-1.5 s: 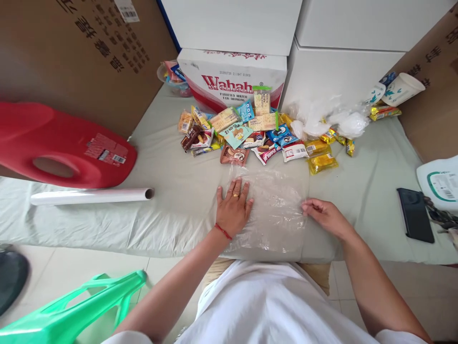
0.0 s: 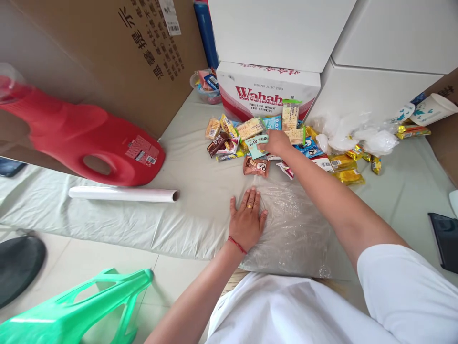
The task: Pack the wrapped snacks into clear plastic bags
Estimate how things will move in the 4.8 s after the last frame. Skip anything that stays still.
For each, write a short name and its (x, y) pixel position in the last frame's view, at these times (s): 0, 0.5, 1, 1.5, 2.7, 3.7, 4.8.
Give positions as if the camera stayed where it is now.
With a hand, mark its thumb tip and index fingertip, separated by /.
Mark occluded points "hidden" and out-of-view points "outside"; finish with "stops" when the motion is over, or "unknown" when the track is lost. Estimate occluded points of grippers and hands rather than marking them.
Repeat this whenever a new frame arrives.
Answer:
mint green snack packet: (257, 145) (289, 196) (282, 210) (286, 215) stops
brown snack packet: (256, 166) (256, 166) (256, 166) (256, 166) (256, 166) (253, 170) (289, 213)
light blue snack packet: (272, 122) (272, 122) (272, 122) (266, 125) (258, 151) (255, 155) (255, 155)
right hand: (260, 145)/(267, 134) (299, 198)/(294, 193) (292, 221)/(275, 215) (265, 127)/(259, 123) (270, 150)/(266, 153) (255, 177)/(255, 165) (300, 230)/(285, 217)

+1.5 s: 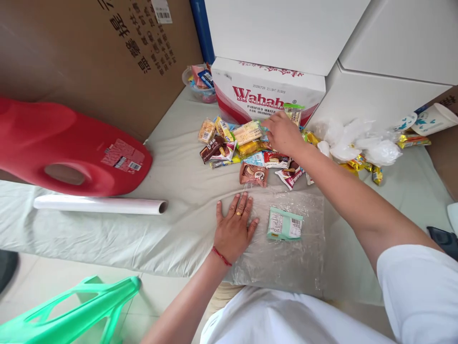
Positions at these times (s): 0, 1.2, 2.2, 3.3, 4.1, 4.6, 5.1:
clear plastic sheet: (281, 239) (281, 239) (281, 239) (281, 239) (281, 234) (281, 219) (286, 218)
brown snack packet: (253, 175) (253, 175) (250, 179) (288, 228) stops
light blue snack packet: (266, 131) (256, 159) (253, 162) stops
left hand: (256, 218)/(252, 198) (257, 223)/(253, 202) (257, 224)/(254, 204) (257, 222)/(254, 203) (236, 275)/(244, 274) (239, 203)/(235, 200) (286, 238)/(296, 233)
right hand: (265, 134)/(258, 128) (269, 159)/(265, 161) (252, 187)/(252, 173) (300, 247)/(284, 234) (326, 288)/(320, 289) (321, 226)/(319, 230) (329, 212)/(321, 210)

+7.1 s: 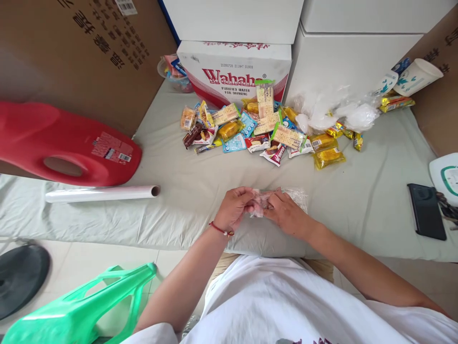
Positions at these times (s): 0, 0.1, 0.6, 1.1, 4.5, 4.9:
clear plastic sheet: (272, 202) (274, 202) (277, 205) (290, 196) hidden (392, 99)
mint green snack packet: hidden hidden (271, 213) (290, 196) hidden (392, 86)
brown snack packet: (260, 204) (262, 202) (270, 202) hidden hidden hidden
clear round plastic tub: (176, 74) (176, 74) (176, 74) (176, 74) (158, 80) (197, 92)
left hand: (259, 192)/(257, 195) (259, 189)/(262, 192) (269, 199)/(258, 193) (296, 214)/(300, 218) (170, 100)/(171, 101) (167, 100)/(174, 109)

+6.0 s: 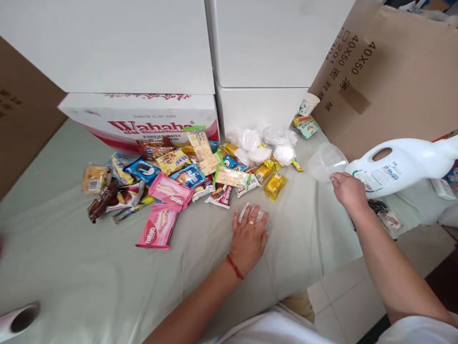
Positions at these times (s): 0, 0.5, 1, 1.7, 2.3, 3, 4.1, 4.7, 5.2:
clear round plastic tub: (328, 163) (310, 129) stops
clear plastic sheet: (252, 216) (232, 236) (229, 243) (222, 239) (230, 236) (216, 244) (213, 256) (210, 295) (230, 286)
left hand: (264, 230)/(269, 215) (233, 247)/(245, 231) (209, 257)/(216, 255) (202, 262)/(201, 260) (190, 264)/(193, 265) (190, 272)/(189, 272) (165, 252)/(160, 258) (147, 315)/(130, 284) (179, 262)/(185, 274)
right hand: (333, 180)/(329, 181) (315, 137)/(314, 138) (282, 183)/(279, 182) (238, 243)/(247, 242) (251, 232)/(255, 231) (236, 232)/(237, 231) (254, 269)/(244, 278) (266, 297)/(257, 270) (261, 254)/(261, 256)

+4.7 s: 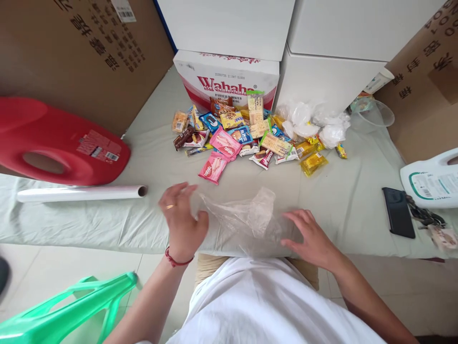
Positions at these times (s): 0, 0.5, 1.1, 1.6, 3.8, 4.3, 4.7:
clear plastic sheet: (243, 220) (259, 220) (260, 212) stops
left hand: (205, 211)/(200, 187) (230, 186)/(231, 198) (250, 214)/(257, 210) (242, 200)/(248, 185) (242, 200)/(245, 187) (237, 199)/(243, 186) (235, 197)/(241, 185)
right hand: (283, 240)/(281, 218) (289, 205)/(287, 211) (288, 196)/(292, 204) (342, 158)/(343, 156) unknown

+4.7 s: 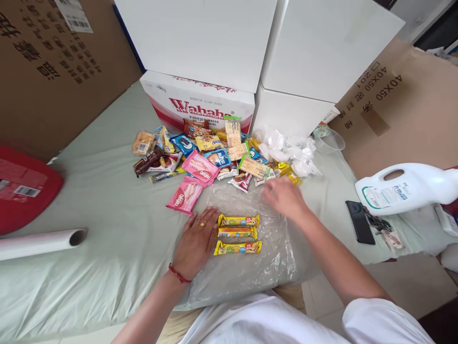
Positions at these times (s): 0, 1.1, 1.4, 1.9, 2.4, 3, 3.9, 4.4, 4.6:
clear plastic sheet: (243, 245) (243, 245) (243, 245) (251, 236) (249, 241) (248, 243) (251, 238) (248, 241) (253, 241)
bunch of yellow snack bars: (238, 234) (238, 234) (238, 234) (237, 237) (232, 238) (243, 234) (250, 237) stops
left hand: (215, 228)/(221, 213) (204, 258)/(211, 247) (196, 287)/(210, 264) (203, 240)/(219, 228) (199, 250)/(210, 251) (199, 255)/(204, 262) (209, 243)/(214, 232) (188, 248)/(199, 224) (202, 279)/(228, 263)
right hand: (263, 195)/(263, 187) (266, 260)/(260, 246) (278, 282)/(271, 270) (245, 252)/(241, 229) (238, 243)/(230, 230) (235, 253)/(227, 235) (263, 224)/(254, 219) (260, 233)/(251, 226) (277, 291)/(273, 266)

